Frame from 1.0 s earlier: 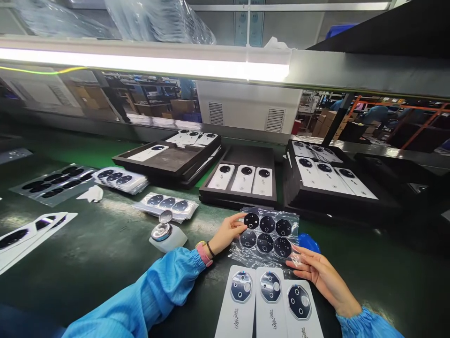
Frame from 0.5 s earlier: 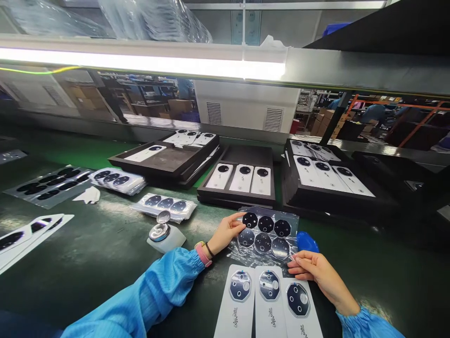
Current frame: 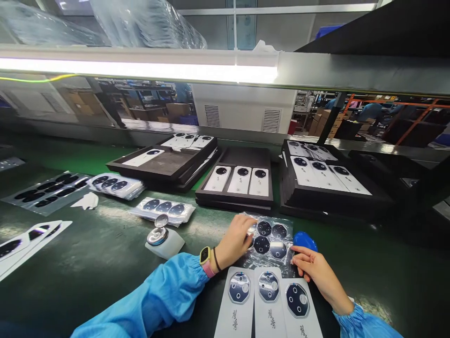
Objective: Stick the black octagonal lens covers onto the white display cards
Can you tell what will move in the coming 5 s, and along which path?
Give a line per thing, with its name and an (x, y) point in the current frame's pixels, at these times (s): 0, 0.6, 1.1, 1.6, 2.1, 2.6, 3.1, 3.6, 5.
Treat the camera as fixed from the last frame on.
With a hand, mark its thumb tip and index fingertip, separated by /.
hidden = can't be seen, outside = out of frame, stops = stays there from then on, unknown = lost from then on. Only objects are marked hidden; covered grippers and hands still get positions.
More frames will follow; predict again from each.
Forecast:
clear protective film: hidden (278, 248) (273, 245) (264, 237) (265, 232) (268, 237) (261, 240) (256, 239) (229, 231)
left hand: (251, 235)/(258, 226) (285, 259)/(284, 263) (277, 244)/(273, 243) (264, 229)/(260, 223) (268, 227)/(266, 223) (272, 232)/(278, 234) (268, 229)/(270, 225) (254, 227)/(259, 219) (211, 224)/(216, 230)
right hand: (289, 258)/(286, 249) (292, 256)/(288, 245) (296, 263)/(287, 250) (297, 264)/(285, 249) (295, 252)/(287, 245) (290, 246)/(281, 236) (285, 249)/(282, 235) (280, 258)/(281, 233) (276, 256)/(281, 229)

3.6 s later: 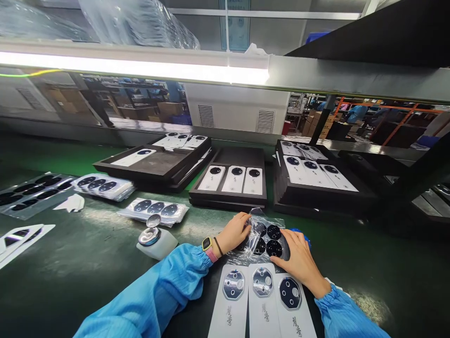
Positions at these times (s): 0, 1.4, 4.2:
clear protective film: (250, 237) (223, 230) hidden
left hand: (247, 226)/(253, 218) (205, 224)/(210, 230) outside
right hand: (273, 255)/(274, 230) (270, 252)/(274, 226) (317, 318)/(306, 308)

